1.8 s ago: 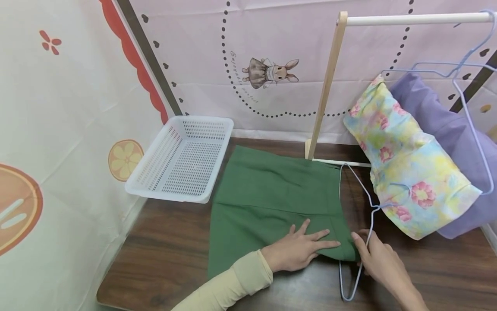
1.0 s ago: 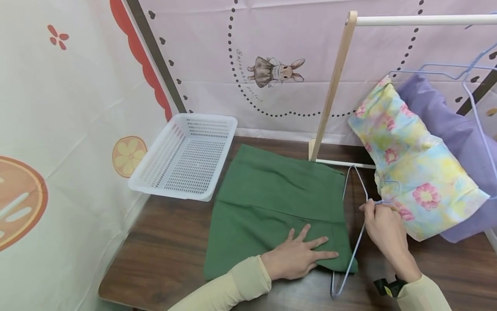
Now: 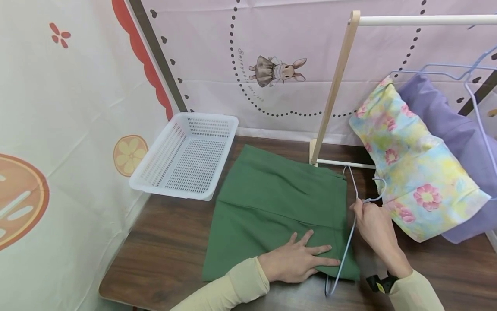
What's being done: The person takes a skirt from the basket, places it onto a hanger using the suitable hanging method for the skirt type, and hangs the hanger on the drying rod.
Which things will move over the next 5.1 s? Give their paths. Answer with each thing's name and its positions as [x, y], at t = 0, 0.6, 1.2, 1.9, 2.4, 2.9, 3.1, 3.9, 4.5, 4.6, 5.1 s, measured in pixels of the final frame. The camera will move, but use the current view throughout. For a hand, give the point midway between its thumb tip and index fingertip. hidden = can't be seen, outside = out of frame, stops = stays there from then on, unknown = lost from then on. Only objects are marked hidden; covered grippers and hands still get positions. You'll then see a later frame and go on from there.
light blue wire hanger: [356, 216] [360, 223] [356, 219] [350, 218] [345, 218] [333, 217] [328, 214] [304, 207] [296, 202] [297, 202] [304, 192]
right hand: [343, 203] [347, 210] [343, 206] [336, 206] [330, 206] [318, 204] [314, 199] [293, 200] [288, 194] [288, 194] [290, 180]

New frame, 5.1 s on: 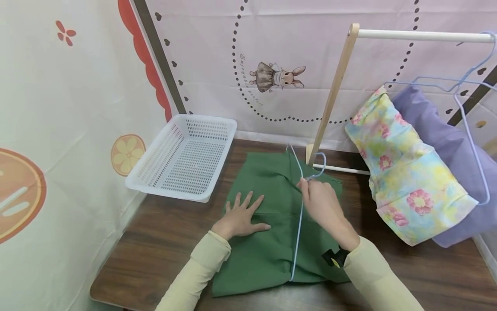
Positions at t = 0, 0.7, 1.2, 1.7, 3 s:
green skirt: [283, 223] [304, 230] [299, 243] [307, 239] [297, 207]
light blue wire hanger: [302, 194] [320, 173] [319, 185] [309, 166] [299, 148]
left hand: [256, 209] [246, 156] [241, 164] [219, 161] [213, 161]
right hand: [288, 182] [309, 174] [314, 190] [350, 188] [366, 171]

